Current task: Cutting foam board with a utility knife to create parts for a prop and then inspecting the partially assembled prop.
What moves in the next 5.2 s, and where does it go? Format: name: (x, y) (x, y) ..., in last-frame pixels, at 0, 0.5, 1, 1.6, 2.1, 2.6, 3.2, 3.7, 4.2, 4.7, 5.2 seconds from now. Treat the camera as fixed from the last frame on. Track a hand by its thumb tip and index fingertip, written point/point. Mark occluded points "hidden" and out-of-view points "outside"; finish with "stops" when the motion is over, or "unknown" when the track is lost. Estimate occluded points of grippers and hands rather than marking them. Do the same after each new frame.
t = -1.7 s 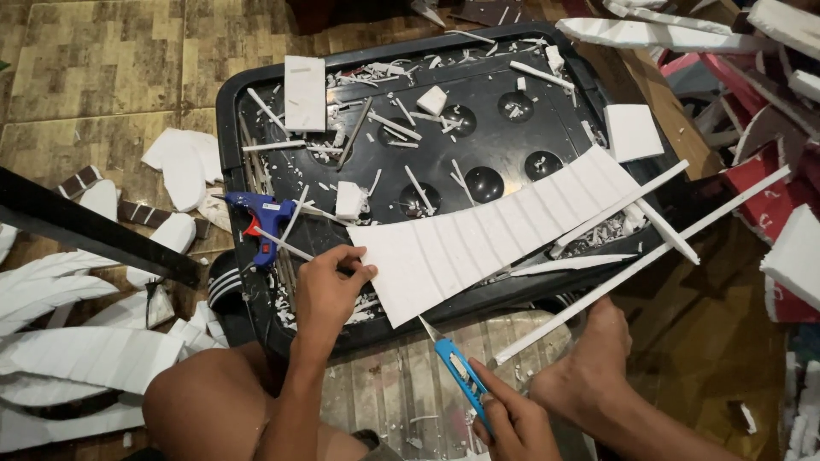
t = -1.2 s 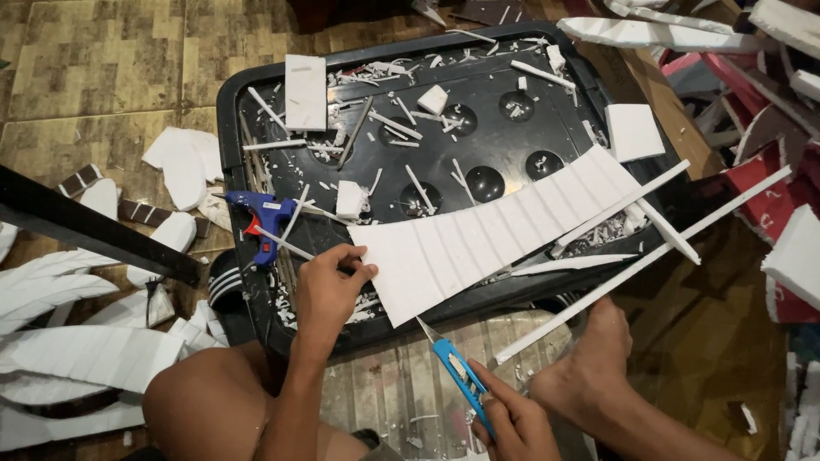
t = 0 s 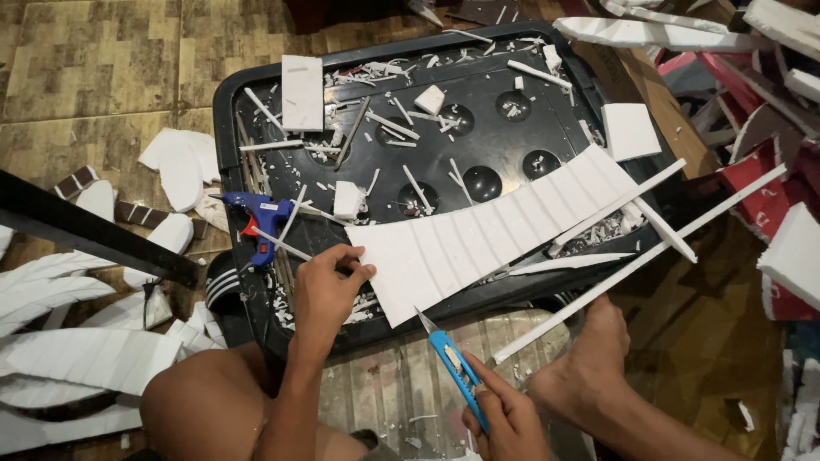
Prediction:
blue utility knife: (452, 361) (460, 367) (454, 364) (451, 357) (447, 355) (439, 348) (434, 348) (432, 344) (430, 340) (428, 335) (455, 315)
right hand: (480, 394)/(459, 362) (491, 402)/(469, 372) (484, 397)/(460, 367) (481, 393)/(459, 359) (475, 388)/(454, 352) (466, 379)/(448, 345) (458, 381)/(445, 344) (456, 371)/(442, 339) (454, 365)/(438, 333) (455, 360)/(437, 331) (455, 358)/(468, 314)

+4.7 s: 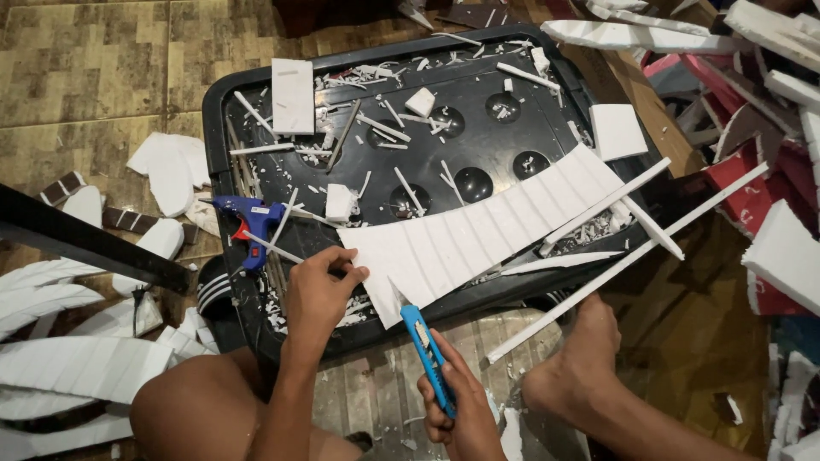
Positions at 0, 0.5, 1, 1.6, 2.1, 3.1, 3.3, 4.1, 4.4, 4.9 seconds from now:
blue utility knife: (422, 338) (449, 317) (405, 268) (398, 271) (396, 281) (401, 309) (402, 311) (446, 304) (449, 278) (435, 286)
left hand: (363, 274)/(355, 258) (364, 275)/(356, 259) (365, 273)/(348, 247) (365, 276)/(352, 248) (366, 273)/(351, 246) (365, 271)/(351, 245) (366, 273)/(351, 246) (365, 277)/(352, 254) (409, 322)/(395, 275) (404, 308)/(398, 296)
right hand: (449, 363)/(431, 334) (449, 360)/(462, 316) (415, 294)/(414, 262) (410, 311)/(407, 272) (406, 342)/(408, 295) (419, 379)/(404, 315) (422, 380)/(406, 317) (474, 368)/(459, 298) (456, 316)/(460, 277) (446, 325)/(446, 289)

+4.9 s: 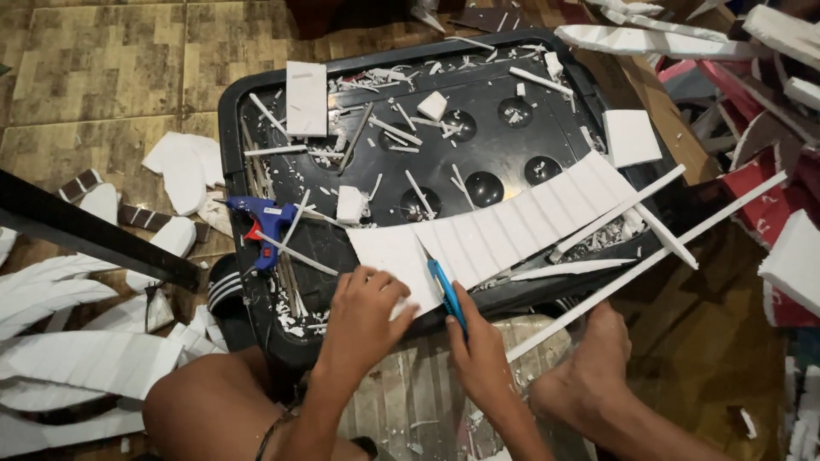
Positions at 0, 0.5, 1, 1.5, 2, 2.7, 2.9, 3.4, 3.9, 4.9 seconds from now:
curved grooved white foam piece: (488, 242) (491, 241) (488, 234) (490, 238) (489, 232) (484, 229) (481, 229) (477, 232) (484, 230) (482, 227)
blue utility knife: (443, 286) (443, 286) (444, 288) (426, 284) (417, 287) (411, 288) (415, 291) (428, 314) (438, 312) (424, 319)
left hand: (412, 307)/(406, 295) (278, 229)/(268, 218) (399, 275)/(381, 234) (402, 291)/(374, 238) (387, 287)/(366, 234) (386, 283)/(362, 234) (381, 278)/(356, 233) (371, 261)/(337, 225) (370, 248)/(363, 235) (331, 245)/(345, 258)
right hand: (454, 325)/(454, 289) (455, 324)/(455, 285) (456, 322)/(451, 281) (431, 315)/(432, 276) (425, 320)/(422, 278) (424, 336)/(420, 287) (432, 340)/(426, 290) (445, 358)/(436, 310) (456, 349)/(447, 304) (440, 346)/(431, 310)

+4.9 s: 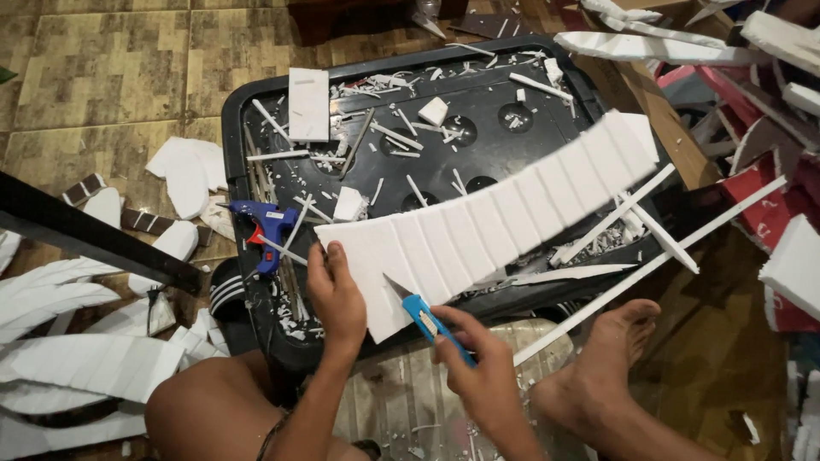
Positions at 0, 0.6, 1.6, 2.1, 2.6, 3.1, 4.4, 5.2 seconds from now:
curved grooved white foam piece: (484, 228) (438, 203) (458, 202) (463, 227) (479, 235) (482, 238) (472, 239) (460, 231)
blue utility knife: (427, 320) (409, 331) (404, 330) (417, 312) (415, 309) (414, 309) (406, 326) (397, 328)
left hand: (333, 246)/(347, 259) (299, 250)/(310, 256) (314, 245)/(319, 253) (333, 252)/(337, 253) (346, 258)/(349, 248) (351, 261)/(354, 254) (347, 262)/(348, 255) (334, 256)/(338, 252)
right hand: (442, 347)/(433, 312) (421, 354)/(412, 322) (417, 355)/(410, 322) (424, 347)/(424, 304) (420, 348)/(413, 302) (416, 346)/(412, 302) (419, 383)/(410, 324) (416, 391)/(404, 333)

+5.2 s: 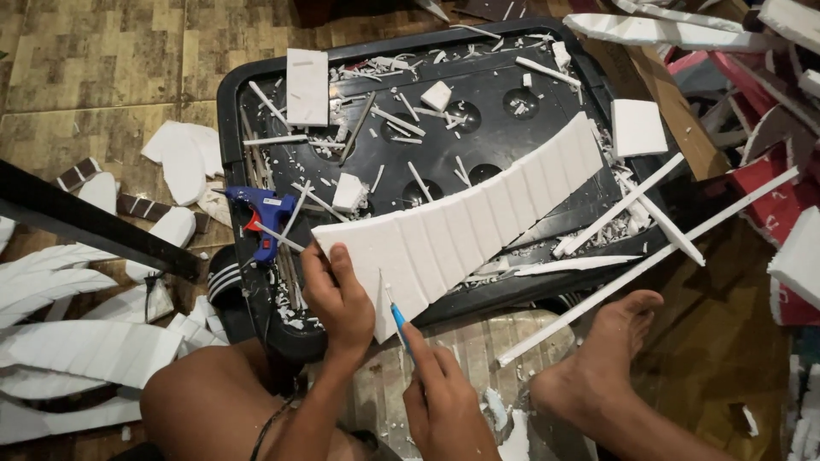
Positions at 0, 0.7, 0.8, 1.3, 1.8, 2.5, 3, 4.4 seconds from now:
curved grooved white foam piece: (464, 227) (451, 204) (459, 203) (484, 244) (484, 244) (463, 238) (455, 210) (450, 212)
blue utility knife: (400, 324) (399, 327) (407, 332) (435, 306) (427, 305) (417, 322) (401, 336) (411, 336)
left hand: (337, 250)/(341, 247) (309, 244)/(317, 240) (311, 244)/(316, 238) (356, 254)/(357, 245) (357, 256)/(357, 245) (329, 250)/(333, 241) (293, 245)/(309, 248) (331, 253)/(316, 241)
right hand: (418, 387)/(406, 329) (425, 397)/(405, 341) (426, 396)/(411, 334) (439, 345)/(440, 300) (433, 343)/(433, 297) (431, 368)/(420, 314) (414, 373)/(407, 327) (422, 376)/(416, 327)

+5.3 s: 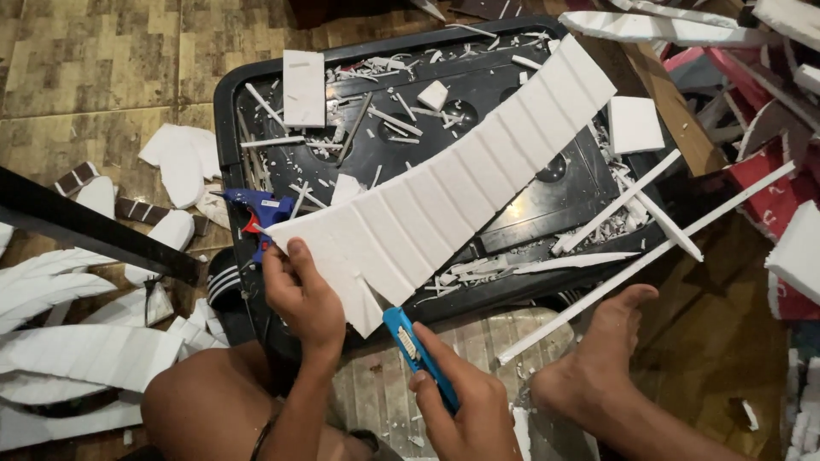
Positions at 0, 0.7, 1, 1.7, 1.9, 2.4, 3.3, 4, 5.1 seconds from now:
curved grooved white foam piece: (451, 195) (465, 190) (469, 186) (461, 200) (463, 199) (469, 198) (469, 199) (469, 202) (456, 197)
left hand: (293, 245)/(304, 254) (297, 245)/(313, 255) (297, 243)/(313, 253) (296, 245)/(310, 246) (298, 244)/(313, 246) (302, 242)/(317, 243) (299, 242)/(316, 245) (302, 240)/(315, 241) (288, 242)/(303, 242)

